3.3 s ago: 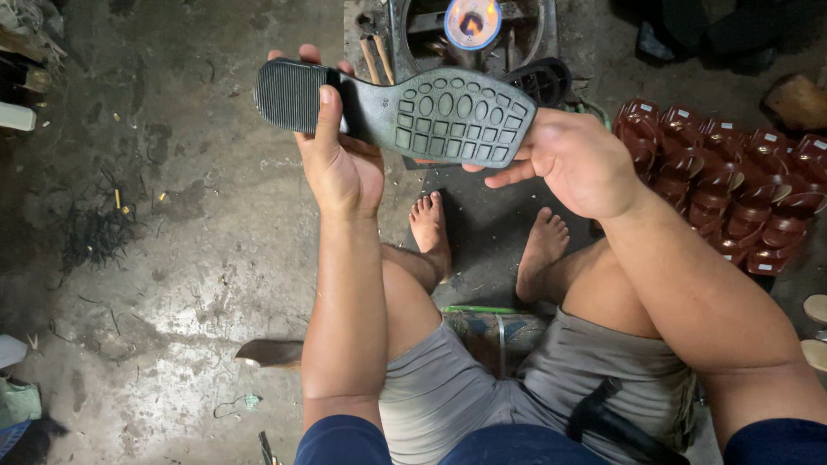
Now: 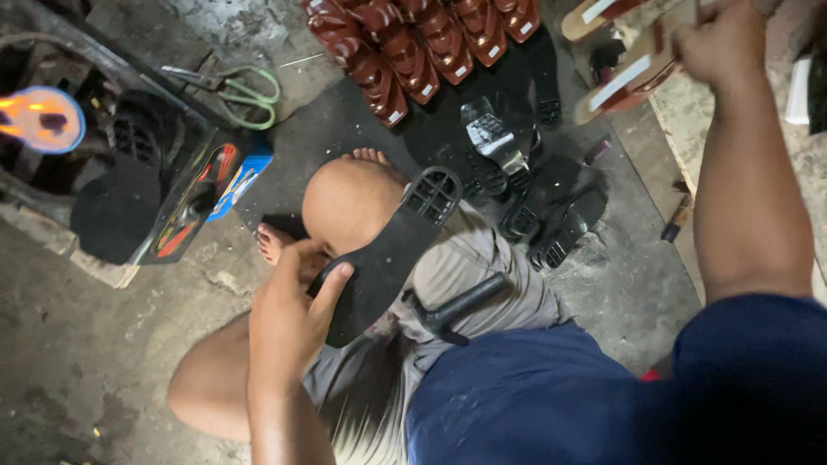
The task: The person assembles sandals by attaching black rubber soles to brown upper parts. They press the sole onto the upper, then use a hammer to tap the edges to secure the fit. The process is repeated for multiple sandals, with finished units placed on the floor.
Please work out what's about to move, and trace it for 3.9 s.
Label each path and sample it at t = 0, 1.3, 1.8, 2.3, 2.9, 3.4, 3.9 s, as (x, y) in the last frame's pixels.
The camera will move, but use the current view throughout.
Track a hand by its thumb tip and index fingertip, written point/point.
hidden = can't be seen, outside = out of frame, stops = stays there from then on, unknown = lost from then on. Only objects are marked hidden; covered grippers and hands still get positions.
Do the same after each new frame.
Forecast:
black rubber sole: (385, 256) (409, 241) (409, 241) (409, 241) (409, 241) (507, 170) (479, 295)
brown sandal upper: (642, 62) hidden hidden hidden (272, 350) (348, 365) (332, 389)
left hand: (346, 269)/(320, 252) (152, 257)/(132, 223) (167, 255)/(144, 225) (45, 340)/outside (202, 355)/(126, 383) (322, 354)/(279, 339) (282, 408)/(283, 346)

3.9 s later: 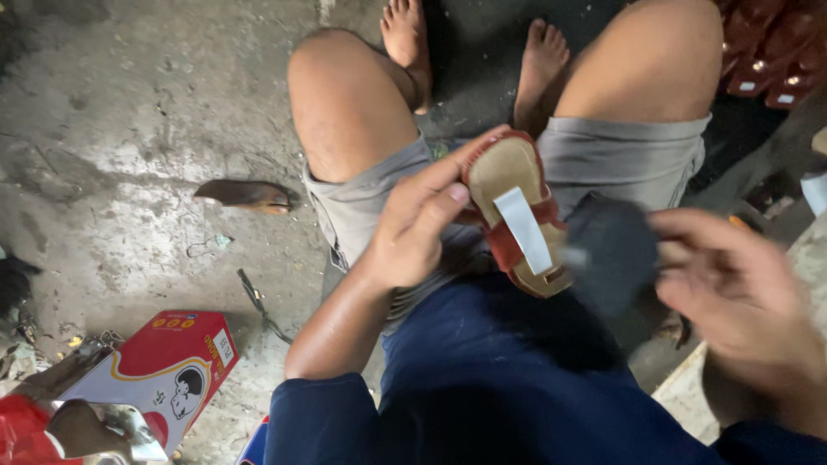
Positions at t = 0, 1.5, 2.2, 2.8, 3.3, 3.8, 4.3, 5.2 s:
black rubber sole: (612, 256) (510, 263) (506, 239) (574, 204) (566, 207) (562, 213) (564, 226) (572, 260)
brown sandal upper: (519, 217) (501, 207) (529, 193) (548, 164) (542, 161) (551, 148) (535, 196) (560, 231)
left hand: (460, 186)/(495, 129) (496, 273)/(486, 190) (442, 190)/(433, 142) (534, 285)/(497, 181) (553, 261)/(519, 231) (538, 199)/(536, 168) (525, 238)/(517, 188) (560, 284)/(565, 243)
right hand: (678, 281)/(673, 230) (533, 272)/(529, 219) (552, 284)/(559, 237) (611, 174)/(664, 147) (585, 165)/(629, 136) (579, 173)/(616, 133) (617, 196)/(611, 179) (615, 269)/(617, 246)

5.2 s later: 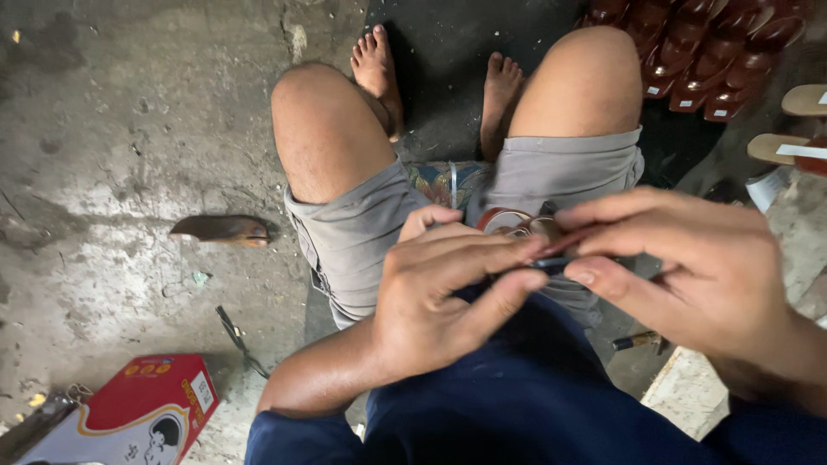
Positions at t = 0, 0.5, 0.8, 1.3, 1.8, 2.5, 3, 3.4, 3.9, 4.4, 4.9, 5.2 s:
black rubber sole: (545, 265) (530, 262) (513, 235) (503, 188) (480, 161) (507, 163) (521, 156) (521, 158) (593, 178) (664, 250) (591, 216) (560, 191)
brown sandal upper: (530, 238) (523, 234) (509, 197) (495, 225) (479, 184) (505, 178) (525, 168) (525, 172) (584, 210) (639, 301) (610, 258) (559, 221)
left hand: (534, 285)/(534, 247) (501, 265)/(502, 233) (500, 222)/(500, 196) (374, 162)/(360, 141) (530, 189)/(539, 159) (548, 181)/(547, 163) (544, 174)/(537, 155) (546, 173)/(541, 156) (591, 198)/(586, 176) (616, 315)/(612, 250) (524, 306)/(503, 243) (518, 266)/(493, 200)
right hand: (582, 269)/(582, 248) (580, 240)/(586, 228) (549, 235)/(558, 206) (569, 234)/(589, 190) (551, 194)/(576, 160) (579, 198)/(592, 157) (607, 188)/(609, 148) (587, 187)/(605, 148) (675, 225)/(688, 170) (650, 321)/(662, 250) (581, 291)/(581, 222) (545, 233)/(561, 199)

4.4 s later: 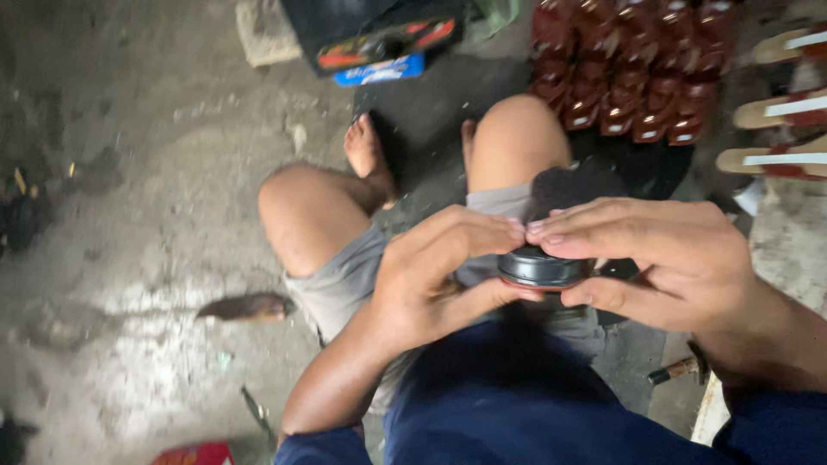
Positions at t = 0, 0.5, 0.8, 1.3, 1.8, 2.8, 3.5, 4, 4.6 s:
black rubber sole: (558, 239) (505, 223) (485, 209) (482, 206) (460, 193) hidden hidden (471, 239) (479, 243)
brown sandal upper: (549, 284) (527, 254) (490, 233) (493, 246) (460, 222) (440, 220) (440, 234) (456, 241) (464, 245)
left hand: (537, 300)/(515, 246) (468, 308)/(441, 258) (466, 277)/(433, 225) (454, 260)/(444, 235) (414, 250)/(412, 202) (421, 218)/(413, 181) (383, 202)/(394, 170) (473, 285)/(425, 194) (478, 305)/(436, 201)
right hand: (567, 301)/(554, 239) (513, 287)/(498, 229) (484, 245)/(487, 215) (480, 260)/(486, 239) (500, 205)/(495, 175) (476, 238)/(480, 229) (479, 245)/(484, 240) (556, 302)/(509, 271) (520, 307)/(514, 294)

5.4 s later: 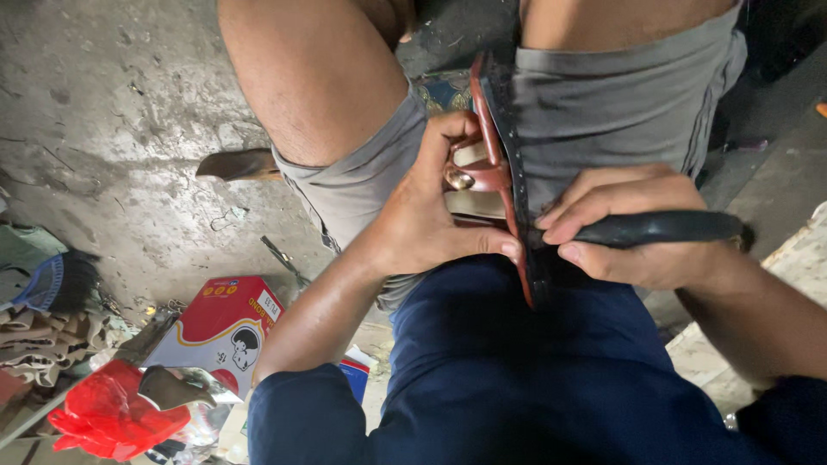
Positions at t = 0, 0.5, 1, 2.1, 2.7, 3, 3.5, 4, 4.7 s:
black rubber sole: (519, 187) (508, 194) (521, 214) (550, 235) (548, 209) (558, 225) (529, 232) (498, 232) (484, 216)
brown sandal upper: (498, 187) (483, 201) (490, 223) (509, 236) (505, 219) (515, 232) (499, 229) (483, 229) (461, 216)
black-handled hammer: (633, 229) (618, 239) (657, 262) (767, 249) (718, 272) (751, 248) (667, 249) (630, 281) (617, 256)
left hand: (516, 253)/(477, 132) (504, 237)/(438, 59) (508, 245)/(457, 91) (537, 256)/(515, 113) (532, 245)/(513, 158) (545, 258)/(537, 178) (528, 292)/(553, 152) (518, 300)/(544, 232) (521, 296)/(543, 219)
right hand: (564, 252)/(559, 236) (548, 238)/(552, 227) (576, 256)/(575, 241) (623, 263)/(617, 248) (603, 255)/(608, 242) (635, 270)/(632, 250) (589, 278)/(584, 264) (563, 290)/(569, 285) (560, 288)/(556, 277)

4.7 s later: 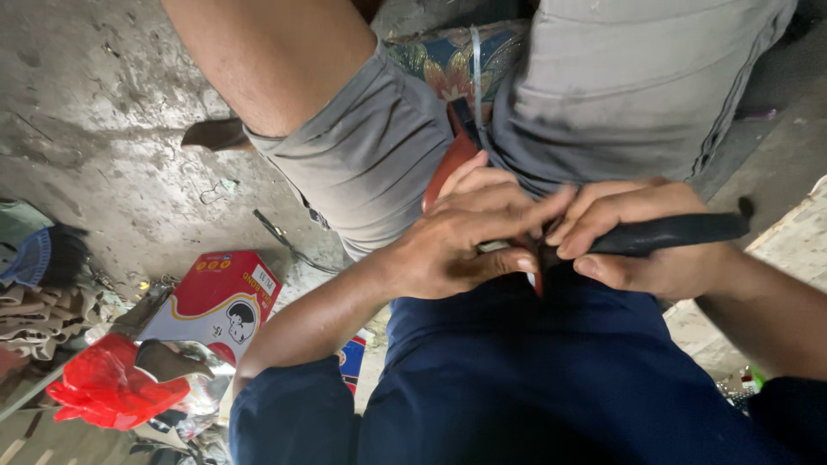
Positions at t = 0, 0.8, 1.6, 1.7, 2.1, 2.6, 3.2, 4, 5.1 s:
black rubber sole: (498, 187) (538, 119) (572, 129) (577, 136) (583, 164) (607, 176) (564, 103) hidden hidden
brown sandal upper: (472, 187) (515, 127) (547, 147) (553, 153) (555, 185) (573, 197) (538, 168) outside outside
black-handled hammer: (646, 235) (660, 261) (719, 209) (729, 211) (743, 183) (755, 216) (718, 211) (664, 208) (664, 208)
left hand: (535, 277)/(566, 193) (528, 175)/(449, 6) (556, 230)/(566, 91) (556, 223)/(569, 95) (554, 202)/outside (569, 222)/(582, 48) (536, 160)/outside outside outside
right hand: (579, 269)/(575, 257) (581, 259)/(613, 217) (622, 231)/(619, 208) (617, 219)/(623, 196) (634, 203)/(634, 178) (632, 237)/(628, 210) (649, 202)/(667, 159) (683, 111)/outside outside

